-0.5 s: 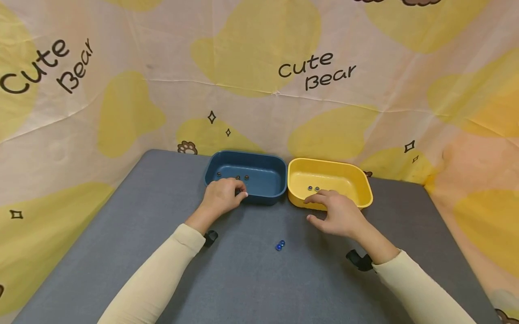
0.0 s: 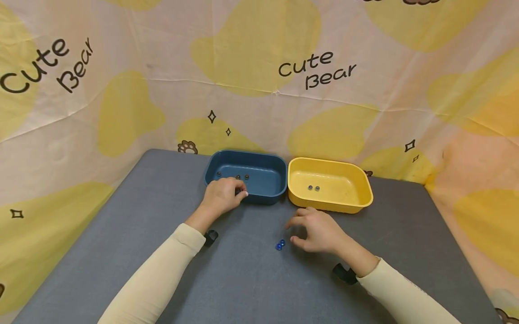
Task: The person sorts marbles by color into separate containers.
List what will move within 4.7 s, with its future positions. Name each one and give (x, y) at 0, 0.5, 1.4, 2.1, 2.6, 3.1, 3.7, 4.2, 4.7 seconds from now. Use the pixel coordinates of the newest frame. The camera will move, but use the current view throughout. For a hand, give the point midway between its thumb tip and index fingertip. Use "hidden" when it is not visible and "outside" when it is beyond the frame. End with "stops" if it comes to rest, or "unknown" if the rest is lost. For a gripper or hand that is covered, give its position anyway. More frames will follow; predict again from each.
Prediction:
blue glass marble: (282, 242) (282, 242) (282, 241) (290, 220) (302, 196) (317, 184) (324, 188) (326, 184) (329, 180)
right hand: (286, 235) (280, 242) (280, 242) (287, 222) (299, 197) (315, 186) (322, 188) stops

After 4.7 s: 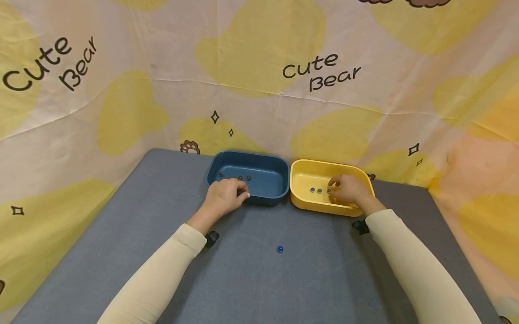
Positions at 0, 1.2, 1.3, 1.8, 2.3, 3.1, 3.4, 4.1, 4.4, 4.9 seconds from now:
blue glass marble: (280, 249) (280, 249) (280, 249) (280, 249) (280, 249) (280, 249) (280, 249) (283, 241) (290, 228) (306, 205)
right hand: (327, 190) (323, 194) (320, 197) (297, 222) (281, 243) (278, 250) (277, 250) (280, 242) (287, 230) (303, 208)

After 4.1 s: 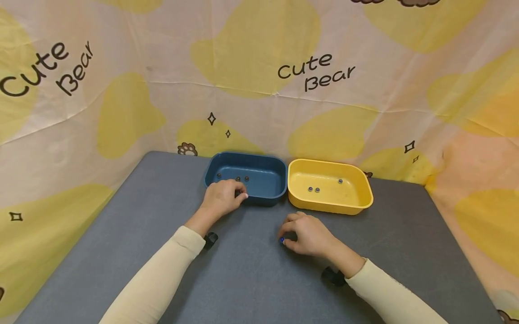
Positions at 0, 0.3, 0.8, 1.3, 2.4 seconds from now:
blue glass marble: (281, 240) (288, 227) (303, 204) (317, 185) (324, 190)
right hand: (279, 241) (285, 229) (300, 207) (315, 188) (321, 190)

